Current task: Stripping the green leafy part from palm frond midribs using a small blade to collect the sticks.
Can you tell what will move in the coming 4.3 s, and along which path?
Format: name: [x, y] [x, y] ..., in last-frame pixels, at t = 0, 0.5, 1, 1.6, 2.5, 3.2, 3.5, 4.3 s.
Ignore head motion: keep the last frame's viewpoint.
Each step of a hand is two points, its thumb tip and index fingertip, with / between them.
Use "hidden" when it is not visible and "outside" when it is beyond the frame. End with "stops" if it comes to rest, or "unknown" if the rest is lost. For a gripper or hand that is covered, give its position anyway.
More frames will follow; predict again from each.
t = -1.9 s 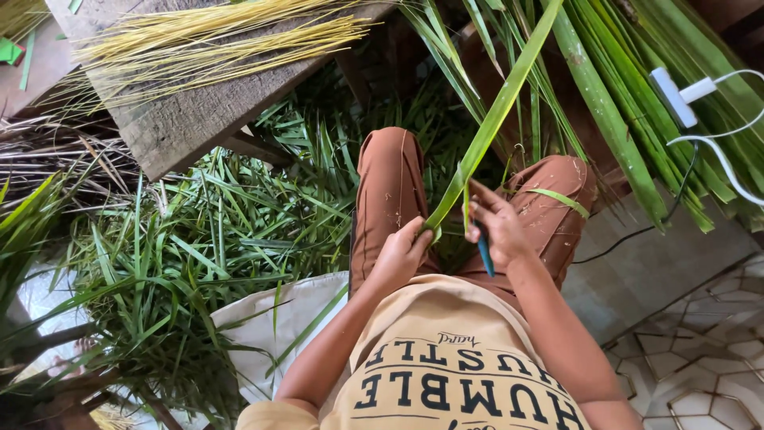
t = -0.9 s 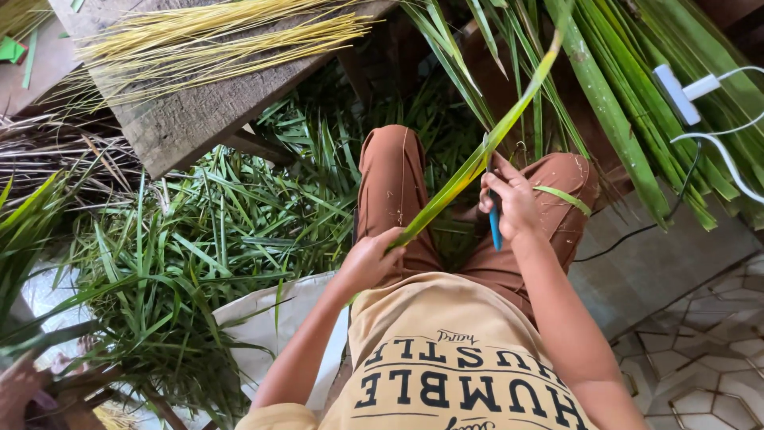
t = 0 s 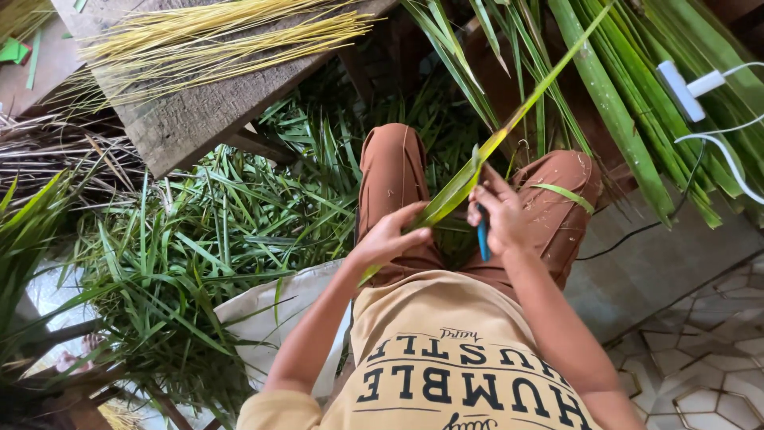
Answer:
small blue-handled knife: [481, 213] [494, 203] [495, 199] [492, 186] [439, 224] [471, 222] [452, 232] [453, 222]
green palm leaflet with midrib: [468, 177] [462, 199] [448, 206] [427, 214] [414, 163] [429, 192] [438, 189] [442, 194]
narrow green leaf strip: hidden hidden hidden hidden [433, 135] [407, 159] stops
left hand: [427, 235]/[427, 205] [424, 251]/[424, 222] [424, 232]/[429, 224] [406, 226]/[410, 223] [405, 175]/[410, 155] [422, 204]/[423, 201] [431, 197]/[432, 204] [435, 195]/[438, 207]
right hand: [478, 186]/[483, 158] [490, 176]/[495, 147] [495, 174]/[499, 144] [488, 167]/[494, 137] [429, 200]/[430, 161] [465, 205]/[457, 167] [446, 215]/[443, 180] [450, 213]/[447, 180]

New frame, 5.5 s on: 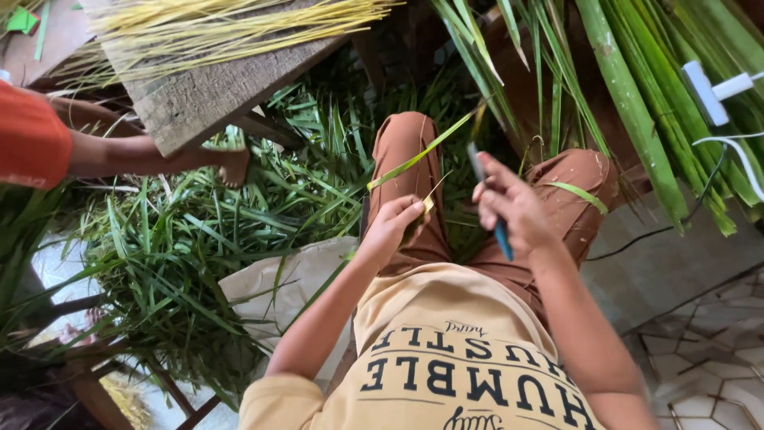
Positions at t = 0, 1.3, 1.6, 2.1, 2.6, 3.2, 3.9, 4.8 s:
small blue-handled knife: [491, 203] [484, 224] [500, 206] [520, 201] [469, 232] [478, 218] [526, 178] [473, 220]
green palm leaflet with midrib: [426, 205] [444, 202] [441, 199] [452, 199] [459, 196] [449, 203] [416, 213] [442, 190]
left hand: [420, 204]/[423, 215] [438, 201]/[442, 214] [436, 197]/[441, 209] [432, 211]/[435, 211] [447, 195]/[449, 207] [442, 198]/[443, 212] [406, 214]/[412, 225] [435, 199]/[439, 205]
right hand: [483, 194]/[483, 152] [479, 205]/[468, 166] [495, 194]/[500, 154] [518, 185]/[520, 140] [460, 225]/[454, 194] [472, 205]/[472, 169] [521, 159]/[524, 122] [466, 206]/[463, 163]

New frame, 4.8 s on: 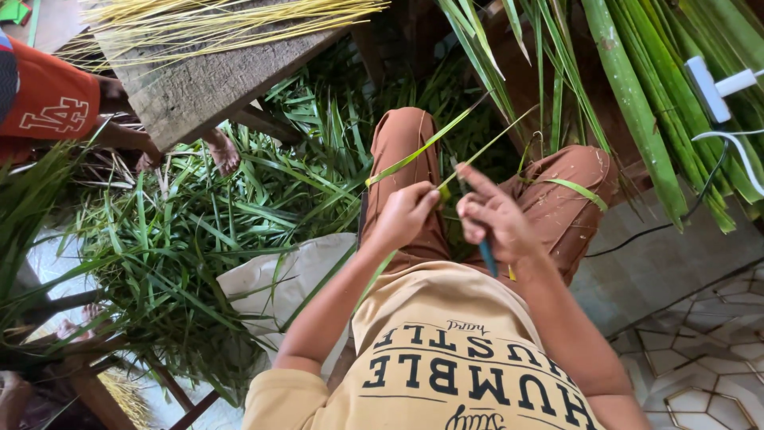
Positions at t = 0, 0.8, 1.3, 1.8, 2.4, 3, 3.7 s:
green palm leaflet with midrib: [443, 188] [461, 189] [454, 193] [457, 189] [452, 203] [452, 194] [444, 195]
left hand: [436, 197]/[439, 203] [445, 196]/[451, 203] [445, 195]/[450, 205] [448, 200]/[453, 202] [444, 209]/[448, 209] [440, 198]/[445, 207] [428, 206]/[433, 214]
right hand: [467, 204]/[464, 161] [463, 215]/[460, 192] [465, 212]/[463, 182] [458, 216]/[456, 186] [483, 188]/[482, 154] [467, 211]/[462, 174] [463, 220]/[457, 186]

